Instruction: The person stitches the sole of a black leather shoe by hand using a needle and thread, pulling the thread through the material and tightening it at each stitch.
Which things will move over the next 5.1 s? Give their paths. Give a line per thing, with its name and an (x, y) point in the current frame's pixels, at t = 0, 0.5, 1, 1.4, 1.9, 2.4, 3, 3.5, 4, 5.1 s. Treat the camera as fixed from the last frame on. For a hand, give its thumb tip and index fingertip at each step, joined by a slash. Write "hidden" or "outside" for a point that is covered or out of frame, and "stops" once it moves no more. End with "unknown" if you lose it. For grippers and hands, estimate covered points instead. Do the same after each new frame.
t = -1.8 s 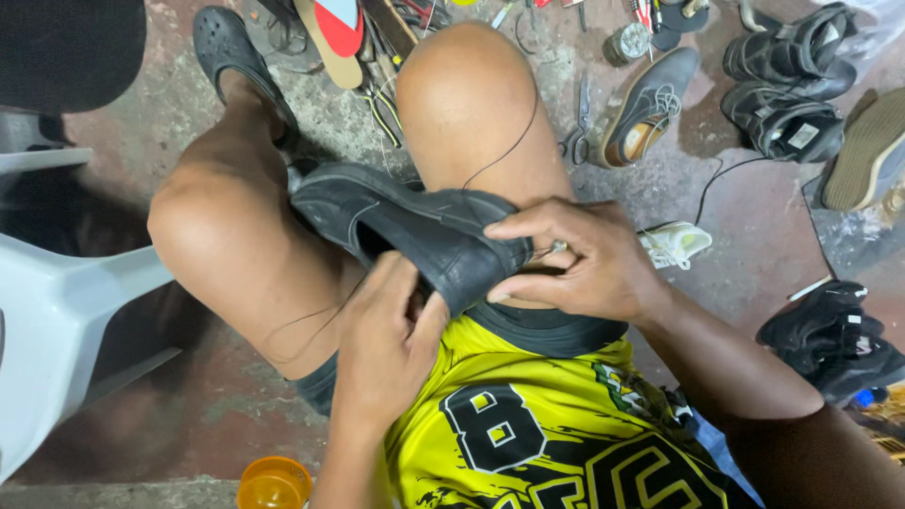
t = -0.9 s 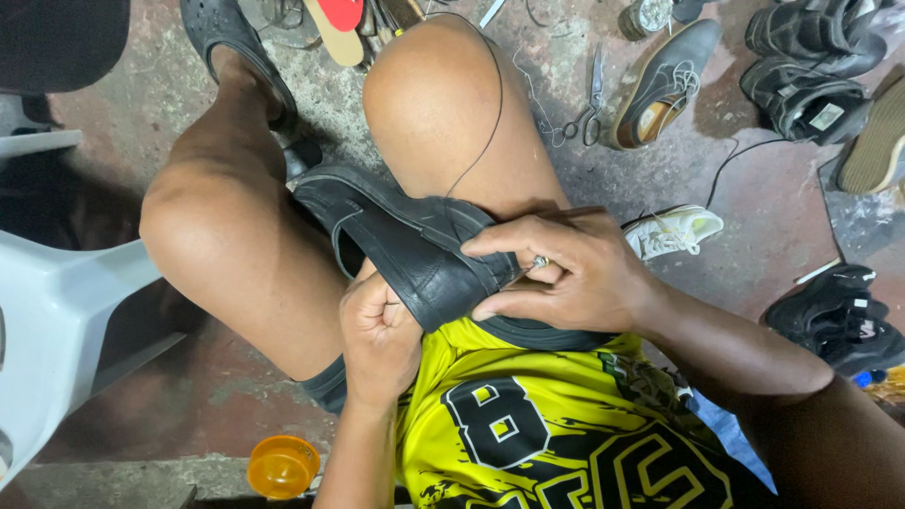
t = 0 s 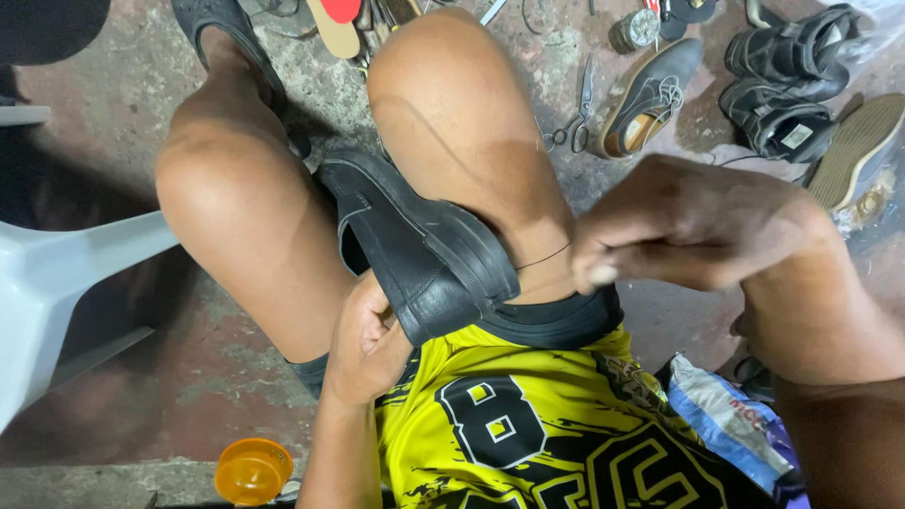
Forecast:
black leather loafer: (417, 247) (418, 245) (386, 240) (411, 255) (403, 238) (407, 204) (398, 192) (392, 198) (391, 191) (399, 206)
stitching awl: hidden hidden (430, 276) (615, 213) outside (610, 273) (499, 252) (493, 253) (484, 256) (572, 228)
black thread: (544, 257) (571, 238) (574, 251) (562, 259) (550, 267) (573, 212) (573, 212) (573, 212) hidden (548, 275)
left hand: (427, 309)/(439, 286) (454, 293)/(438, 297) (446, 287)/(444, 288) (404, 283)/(426, 253) (413, 268)/(406, 223) (436, 262)/(414, 215) (441, 261)/(418, 216) (485, 273)/(420, 216) (485, 274)/(423, 213) (435, 289)/(435, 283)
right hand: (589, 257)/(581, 271) (509, 303)/(516, 317) (414, 277)/(452, 280) (482, 236)/(498, 263) outside/(885, 75) (582, 250)/(558, 233) (537, 271)/(500, 240) (550, 292)/(504, 239) (535, 267)/(503, 250) (549, 240)/(559, 228)

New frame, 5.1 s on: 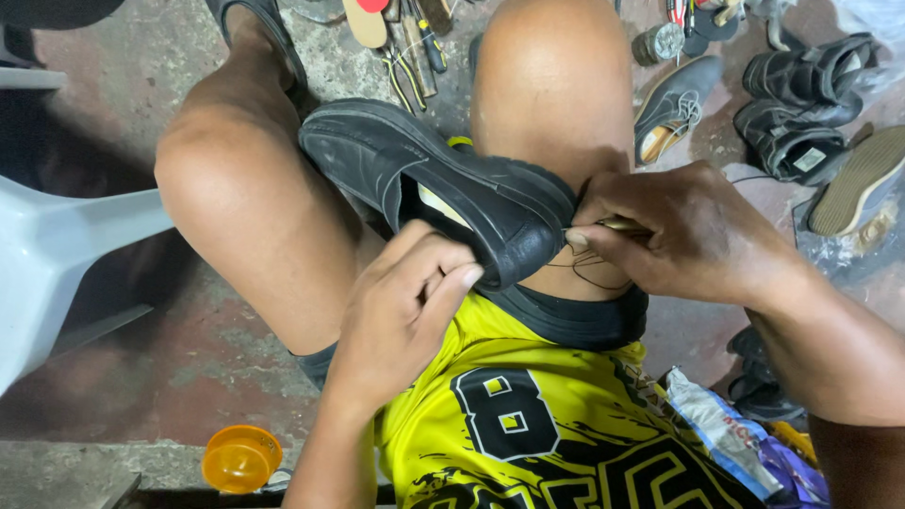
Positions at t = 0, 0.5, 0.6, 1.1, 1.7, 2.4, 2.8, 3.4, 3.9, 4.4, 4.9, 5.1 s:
black leather loafer: (438, 191) (426, 201) (423, 206) (437, 199) (440, 217) (430, 192) (430, 192) (430, 192) (430, 192) (430, 192) (430, 192) (446, 189)
stitching awl: (605, 225) (540, 248) (532, 255) (574, 242) (623, 227) (522, 337) (543, 322) (513, 283) (528, 281) (546, 280) (568, 277) (544, 239)
black thread: (583, 269) (553, 273) (550, 275) (551, 267) (553, 259) (512, 272) (553, 264) (546, 256) (469, 283) (552, 258) (539, 148) (547, 133)
left hand: (468, 277)/(466, 271) (446, 255)/(456, 251) (451, 265)/(461, 255) (462, 275)/(457, 272) (406, 267)/(413, 241) (456, 272)/(451, 265) (379, 251)/(382, 216) (383, 237)/(387, 186) (511, 309)/(469, 209) (520, 313)/(436, 198) (377, 265)/(374, 234) (429, 257)/(436, 233)
right hand: (581, 236)/(591, 225) (555, 251)/(557, 246) (551, 258)/(557, 253) (571, 286)/(552, 254) (582, 254)/(595, 216) (521, 369)/(556, 317) (504, 329)/(487, 271) (481, 323)/(483, 339) (488, 289)/(532, 279) (744, 105)/(716, 91) (548, 299)/(523, 238) (510, 301)/(498, 218)

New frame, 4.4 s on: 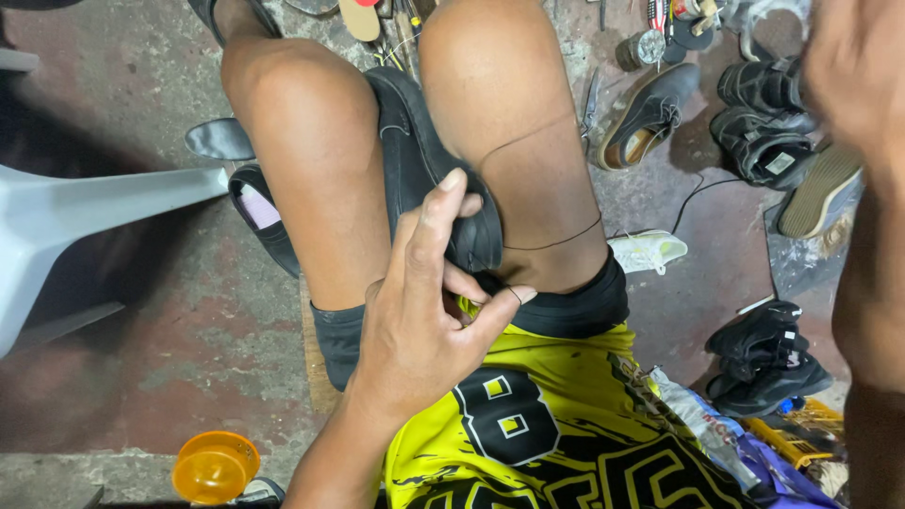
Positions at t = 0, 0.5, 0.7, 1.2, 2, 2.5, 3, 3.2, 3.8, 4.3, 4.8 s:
black leather loafer: (424, 163) (424, 163) (447, 171) (405, 136) (405, 132) (413, 151) (419, 149) (418, 159) (401, 206) (375, 209) (432, 185)
stitching awl: (546, 263) (571, 258) (545, 223) (572, 227) (544, 241) (599, 252) (620, 229) (527, 201) (669, 145) (453, 181) (699, 199)
black thread: (552, 243) (530, 131) (535, 119) (457, 161) (318, 233) (546, 257) (567, 245) (568, 244) (569, 240) (583, 233) (597, 225)
left hand: (522, 295)/(444, 170) (377, 242)/(376, 209) (429, 239)/(436, 215) (501, 237)/(497, 219) (448, 249)/(443, 214) (466, 265)/(464, 243) (462, 266)/(457, 241) (460, 270)/(453, 245) (394, 299)/(391, 271) (352, 286)/(354, 258) (468, 272)/(455, 253)
right hand: (742, 94)/(716, 80) (550, 281)/(527, 218) (510, 286)/(501, 200) (513, 265)/(534, 206) (495, 269)/(520, 205) (582, 269)/(533, 185) (601, 255)/(555, 177) (552, 204)/(502, 159) (607, 168)/(613, 164) (472, 191)/(466, 164) (696, 228)/(684, 234)

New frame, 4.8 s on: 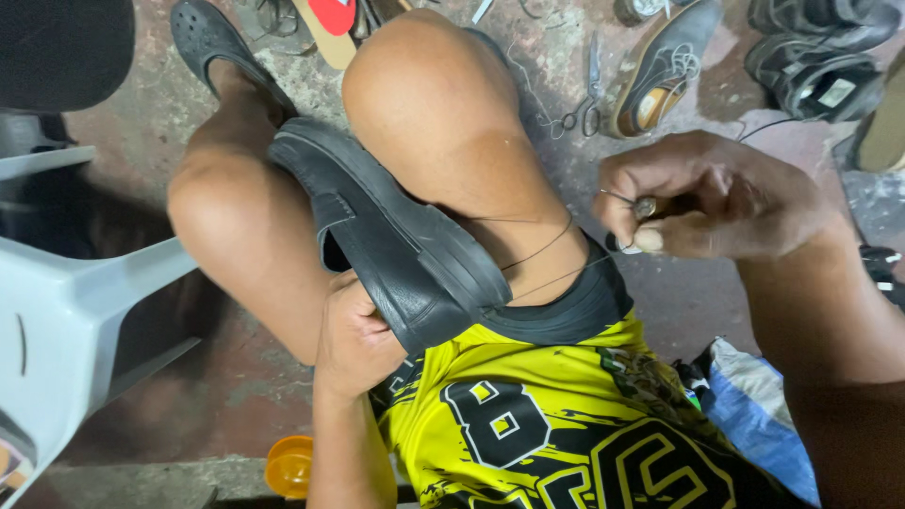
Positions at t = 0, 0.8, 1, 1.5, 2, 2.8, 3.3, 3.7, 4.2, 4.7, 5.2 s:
black leather loafer: (389, 238) (394, 231) (387, 225) (382, 226) (384, 232) (357, 243) (362, 237) (367, 250) (353, 248) (325, 222) (312, 197)
stitching awl: (643, 208) (587, 255) (586, 245) (497, 270) (501, 251) (777, 33) (699, 109) (634, 137) (603, 150) (550, 200) (438, 265)
black thread: (552, 247) (541, 232) (528, 246) hidden hidden (525, 276) (513, 301) stops
left hand: (436, 312)/(422, 297) (433, 287)/(431, 249) (436, 283)/(437, 256) (476, 288)/(464, 287) (471, 289)/(462, 287) (329, 273)/(349, 243) (324, 249)/(350, 230) (334, 231)/(347, 242) (328, 232)/(343, 245) (368, 276)/(377, 262) (384, 269)/(378, 263)
right hand: (644, 240)/(637, 246) (535, 285)/(534, 257) (540, 271)/(550, 258) (459, 278)/(491, 275) (447, 251)/(475, 251) (746, 61)/(734, 86) (704, 109)/(670, 117) (637, 156)/(622, 131) (612, 168)/(599, 139) (560, 222)/(537, 199) (480, 277)/(442, 253)

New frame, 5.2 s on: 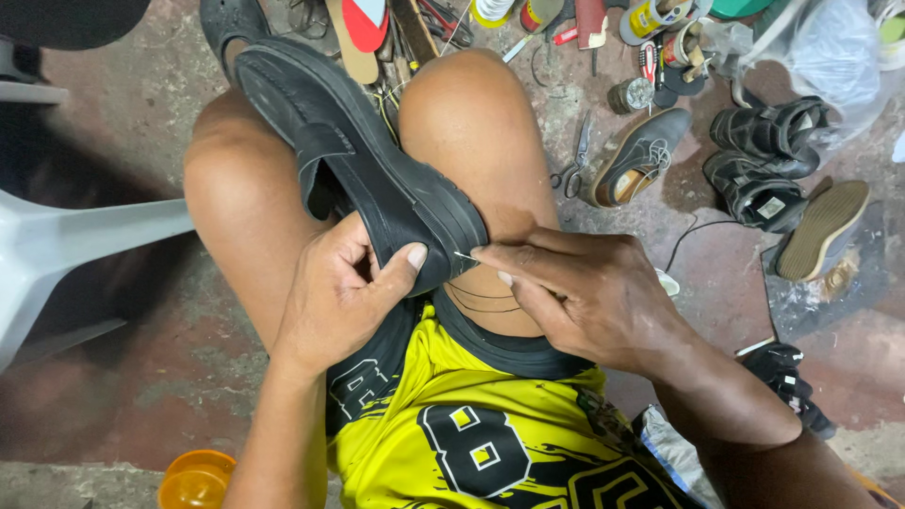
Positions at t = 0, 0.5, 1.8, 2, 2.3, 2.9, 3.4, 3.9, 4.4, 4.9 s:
black leather loafer: (365, 167) (359, 158) (375, 163) (389, 169) (396, 190) (427, 155) (422, 190) (393, 187) (395, 192) (404, 188)
stitching awl: (478, 259) (480, 250) (501, 243) (575, 248) (567, 251) (577, 177) (563, 212) (510, 247) (506, 246) hidden
black thread: (484, 297) (484, 297) (501, 281) (524, 289) (519, 301) (527, 270) (530, 289) (523, 281) (522, 282) (514, 281)
left hand: (417, 253)/(409, 247) (427, 248)/(414, 245) (366, 270)/(350, 273) (279, 288)/(265, 278) (463, 276)/(456, 265) (452, 250)/(445, 236) (410, 253)/(421, 258) (418, 298)/(410, 279) (355, 272)/(373, 283) (428, 252)/(439, 235)
right hand: (515, 278)/(487, 248) (532, 300)/(499, 248) (516, 243)/(534, 246) (545, 258)/(548, 242) (544, 264)/(551, 242) (542, 188)/(546, 192) (535, 242)/(533, 231) (516, 257)/(530, 246) (511, 255)/(526, 243) (529, 271)/(514, 248)

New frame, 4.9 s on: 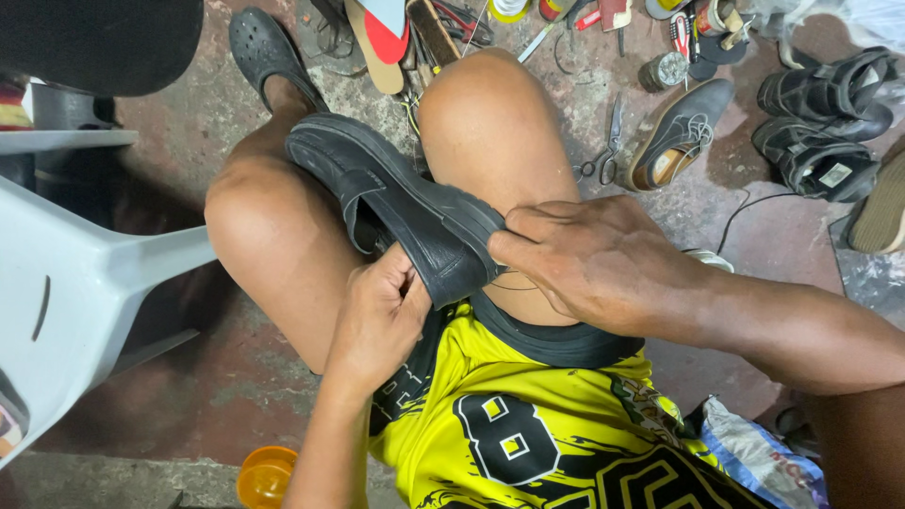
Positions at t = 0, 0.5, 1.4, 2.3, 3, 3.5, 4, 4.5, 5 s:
black leather loafer: (399, 209) (394, 204) (389, 193) (389, 193) (389, 193) (389, 193) (389, 193) (406, 202) (448, 235)
stitching awl: hidden hidden hidden (509, 283) (523, 296) (519, 289) (516, 284) (508, 268) (570, 274)
black thread: (520, 288) (507, 284) (480, 274) (424, 300) (472, 289) (451, 242) (489, 299) (305, 193) (418, 308)
left hand: (432, 266)/(443, 249) (437, 271)/(450, 255) (389, 306)/(370, 285) (347, 293)/(343, 269) (392, 295)/(384, 262) (487, 317)/(404, 229) (483, 316)/(386, 220) (407, 277)/(401, 256) (442, 313)/(425, 325)
right hand: (532, 278)/(513, 257) (521, 284)/(510, 257) (500, 290)/(553, 260) (500, 305)/(501, 301) (497, 318)/(497, 287) (499, 211)/(510, 201) (558, 260)/(534, 235) (478, 327)/(459, 238) (513, 335)/(517, 269)

